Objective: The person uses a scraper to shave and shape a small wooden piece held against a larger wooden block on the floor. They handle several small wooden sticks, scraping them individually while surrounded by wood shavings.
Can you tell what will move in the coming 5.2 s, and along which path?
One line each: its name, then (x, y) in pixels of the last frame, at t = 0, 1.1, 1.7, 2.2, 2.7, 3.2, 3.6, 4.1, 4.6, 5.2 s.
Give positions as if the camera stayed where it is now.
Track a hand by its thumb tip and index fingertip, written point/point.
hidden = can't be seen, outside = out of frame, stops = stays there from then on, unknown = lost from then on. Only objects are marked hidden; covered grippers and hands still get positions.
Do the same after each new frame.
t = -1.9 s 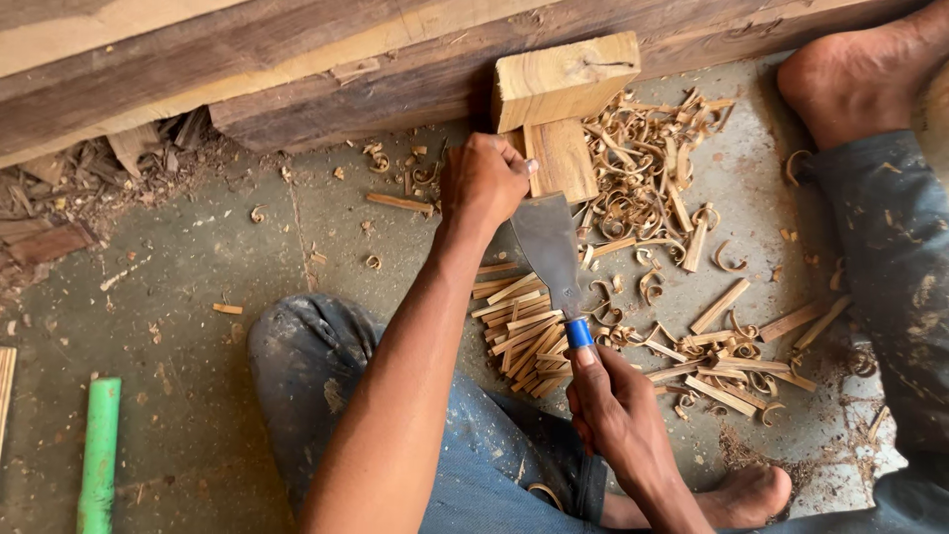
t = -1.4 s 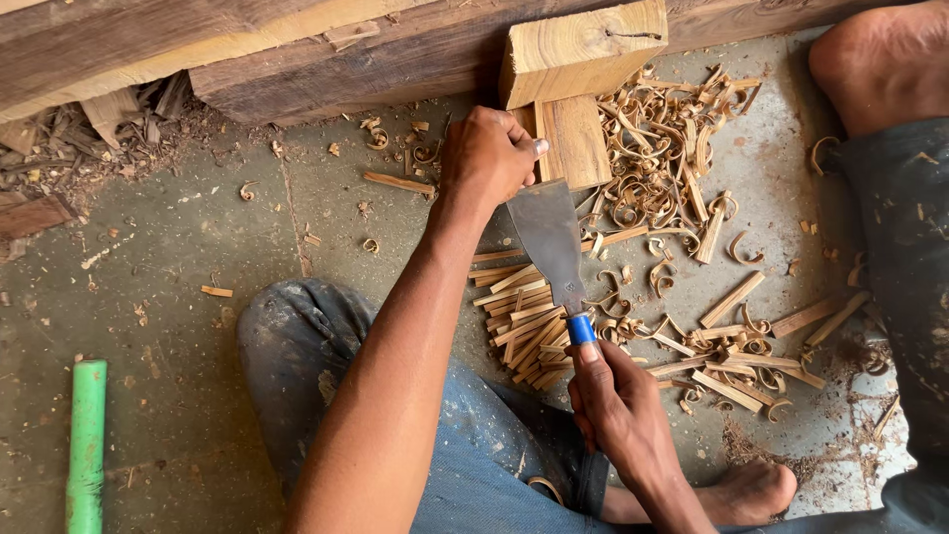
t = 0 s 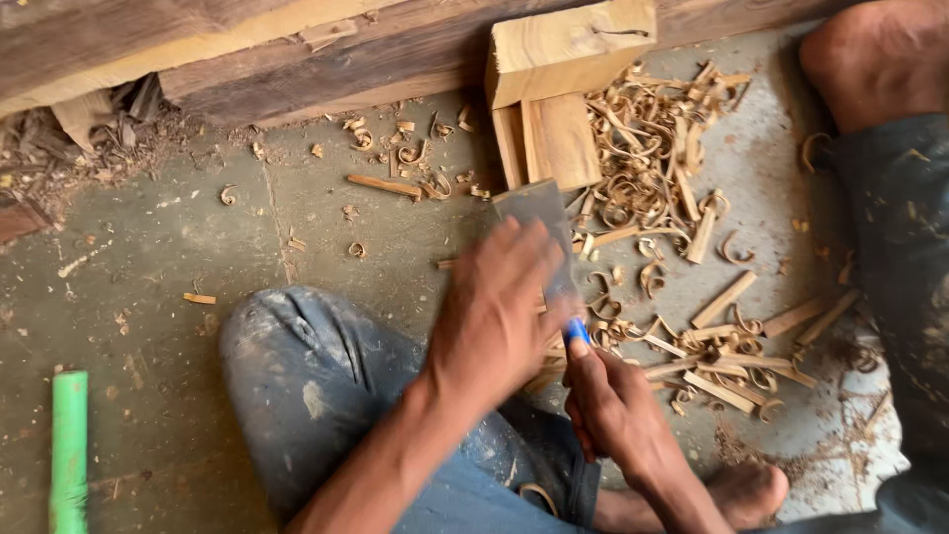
metal scraper with blue-collared wooden handle: (566, 304) (574, 288) (569, 265) (583, 331) (576, 338) (569, 238) (565, 231) (715, 279) (561, 307) (563, 285)
left hand: (574, 299)/(551, 248) (578, 335)/(549, 261) (580, 292)/(546, 216) (587, 359)/(552, 274) (586, 364)/(544, 268) (588, 274)/(551, 194) (582, 247)/(545, 167) (485, 254)/(475, 224) (574, 359)/(556, 271) (572, 322)/(552, 230)
right hand: (578, 344)/(573, 396) (588, 332)/(579, 385) (587, 305)/(579, 354) (594, 364)/(573, 390) (592, 325)/(583, 377) (577, 286)/(571, 340) (583, 253)/(572, 317) (713, 321)/(660, 350) (578, 357)/(567, 394) (568, 311)/(557, 357)

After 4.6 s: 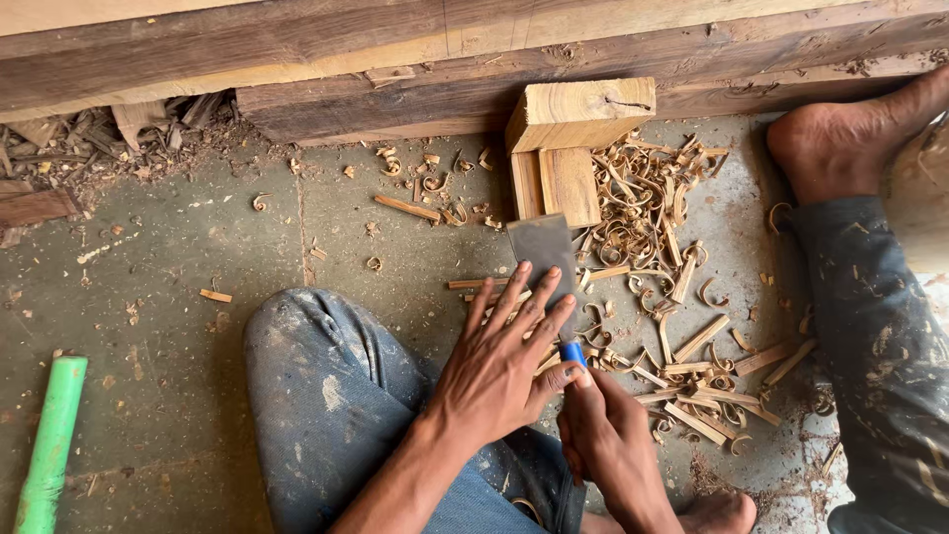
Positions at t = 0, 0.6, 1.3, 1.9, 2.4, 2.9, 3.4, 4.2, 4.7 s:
metal scraper with blue-collared wooden handle: (565, 328) (564, 309) (690, 355) (675, 367) (604, 363) (558, 288) (564, 251) (662, 353) (633, 359)
left hand: (578, 375)/(564, 295) (581, 339)/(564, 257) (554, 201)/(535, 187) (542, 184)/(532, 187) (544, 214)/(529, 206) (556, 332)/(547, 252) (559, 262)/(552, 208) (533, 191)/(525, 190) (539, 185)/(529, 185)
right hand: (580, 374)/(567, 408) (570, 333)/(555, 375) (697, 393)/(648, 430) (684, 409)/(640, 444) (617, 414)/(596, 452) (570, 320)/(562, 376) (575, 274)/(571, 327) (667, 399)/(628, 428) (643, 404)/(613, 445)

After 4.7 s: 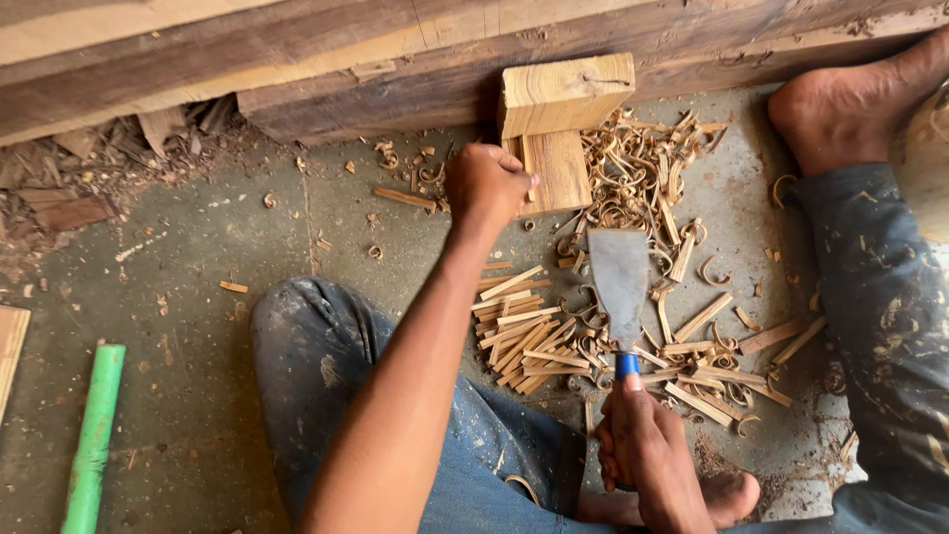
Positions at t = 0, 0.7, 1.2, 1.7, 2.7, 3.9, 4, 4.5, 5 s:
metal scraper with blue-collared wooden handle: (626, 337) (555, 308) (552, 307) (550, 305) (559, 276) (543, 245) (546, 262) (655, 393) (651, 374)
small thin wooden stick: (528, 168) (526, 174) (525, 174) (523, 169) (514, 157) hidden hidden (541, 166) (545, 236)
left hand: (532, 174)/(523, 175) (531, 180)/(513, 193) (530, 181)/(510, 193) (520, 172)/(507, 182) (561, 318)/(544, 240) (545, 258)/(534, 198) (546, 254)/(534, 203) (553, 173)/(544, 154) (548, 232)/(549, 205)
right hand: (634, 379)/(609, 421) (568, 340)/(556, 390) (563, 340)/(555, 390) (564, 336)/(559, 389) (569, 318)/(563, 377) (552, 269)/(552, 325) (554, 272)/(550, 327) (662, 429)/(621, 474) (660, 409)/(620, 451)

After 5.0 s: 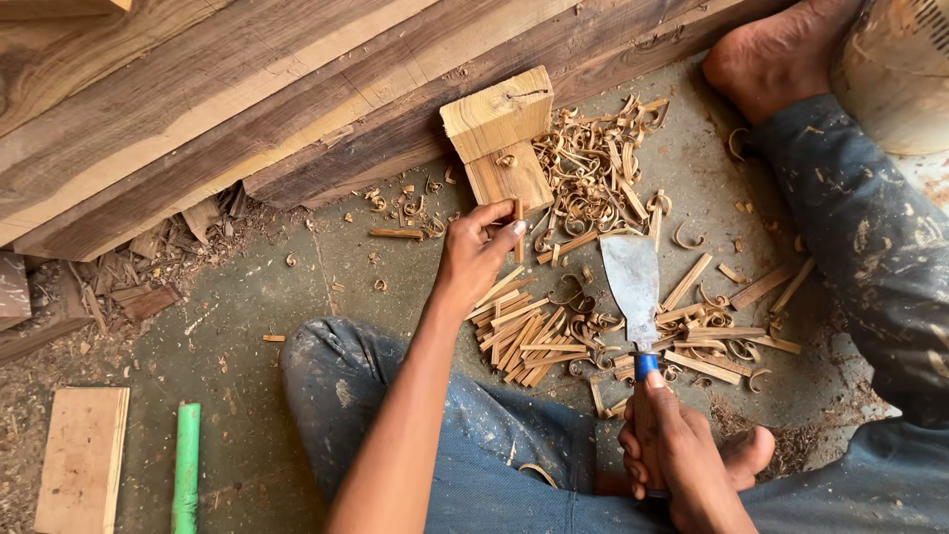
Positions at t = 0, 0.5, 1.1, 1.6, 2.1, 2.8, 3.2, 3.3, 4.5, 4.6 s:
metal scraper with blue-collared wooden handle: (642, 337) (645, 333) (631, 331) (638, 336) (622, 336) (534, 305) (533, 297) (532, 296) (525, 289) (515, 268)
small thin wooden stick: (519, 230) (518, 232) (573, 206) (504, 217) (490, 184) (500, 180) stops
left hand: (520, 226)/(516, 201) (517, 234)/(523, 214) (574, 209)/(580, 190) (511, 213)/(499, 204) (490, 163)/(479, 175) (524, 334)/(517, 272) (520, 322)/(511, 267) (520, 315)/(512, 260) (511, 303)/(502, 249) (505, 273)/(499, 219)
right hand: (654, 368)/(628, 417) (652, 367)/(628, 413) (643, 368)/(617, 413) (645, 369)/(622, 415) (632, 369)/(620, 420) (550, 333)/(552, 380) (544, 325)/(554, 377) (538, 319)/(549, 373) (530, 310)/(539, 364) (512, 278)/(529, 323)

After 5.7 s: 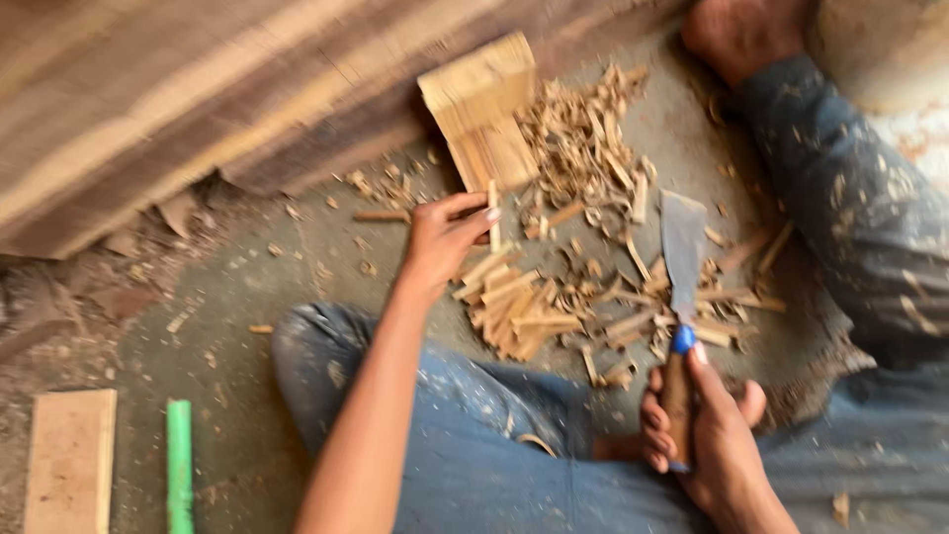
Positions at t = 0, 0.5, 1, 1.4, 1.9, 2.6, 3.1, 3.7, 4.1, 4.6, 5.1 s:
metal scraper with blue-collared wooden handle: (684, 311) (682, 309) (688, 309) (690, 306) (687, 309) (681, 305) (688, 307) (654, 300) (505, 256) (494, 227) (511, 203)
small thin wooden stick: (494, 215) (484, 270) (498, 274) (489, 265) (472, 250) (474, 251) (481, 166) (470, 174) (475, 141) stops
left hand: (494, 213)/(495, 197) (476, 271)/(488, 252) (492, 276)/(501, 256) (476, 264)/(480, 227) (451, 247)/(465, 231) (454, 246)/(468, 229) (466, 144)/(462, 129) (461, 148)/(462, 145) (472, 219)/(460, 188) (490, 253)/(488, 213) (497, 212)/(492, 180)
right hand: (696, 355)/(654, 385) (692, 352)/(654, 383) (698, 350)/(662, 379) (699, 349)/(663, 376) (697, 348)/(662, 378) (691, 342)/(656, 371) (706, 345)/(657, 371) (649, 337)/(635, 387) (520, 287)/(519, 333) (504, 247)/(507, 301) (521, 232)/(533, 273)

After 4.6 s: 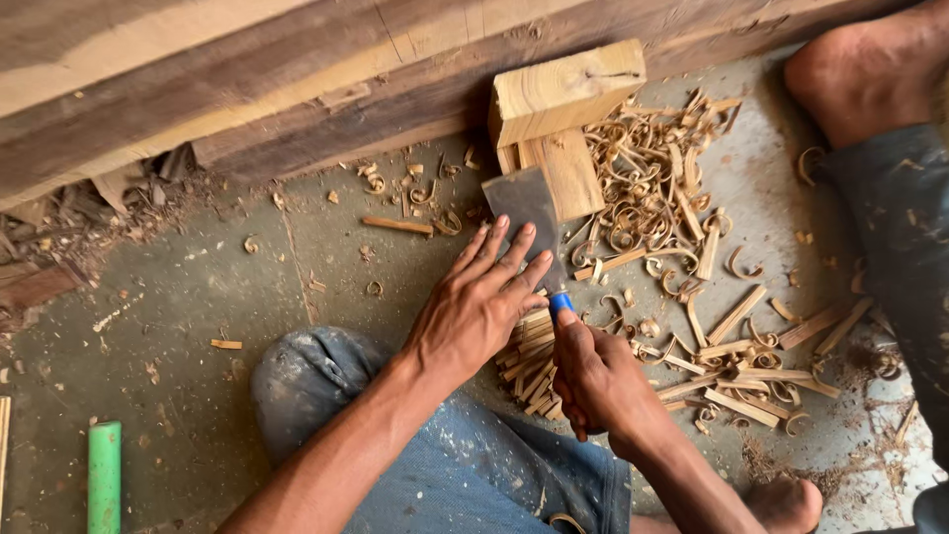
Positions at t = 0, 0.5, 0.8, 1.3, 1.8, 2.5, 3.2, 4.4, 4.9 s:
metal scraper with blue-collared wooden handle: (553, 282) (579, 257) (761, 379) (891, 430) (945, 501) outside outside outside outside
small thin wooden stick: (528, 154) (528, 158) (528, 160) (513, 291) (537, 319) (559, 319) stops
small brown wooden stick: (774, 374) (774, 374) (774, 374) (774, 374) (774, 374) (774, 374) (823, 428) (824, 525) (836, 528)
left hand: (539, 306)/(541, 257) (561, 265)/(559, 225) (544, 186)/(526, 171) (521, 309)/(518, 279) (520, 354)/(519, 337) (774, 417)/(777, 400) (814, 459)/(810, 441) (826, 527)/(840, 510) (805, 512)/(809, 499)
right hand: (564, 310)/(560, 372) (586, 293)/(592, 342) (766, 441)/(721, 460) (837, 501)/(812, 494) outside outside outside outside outside

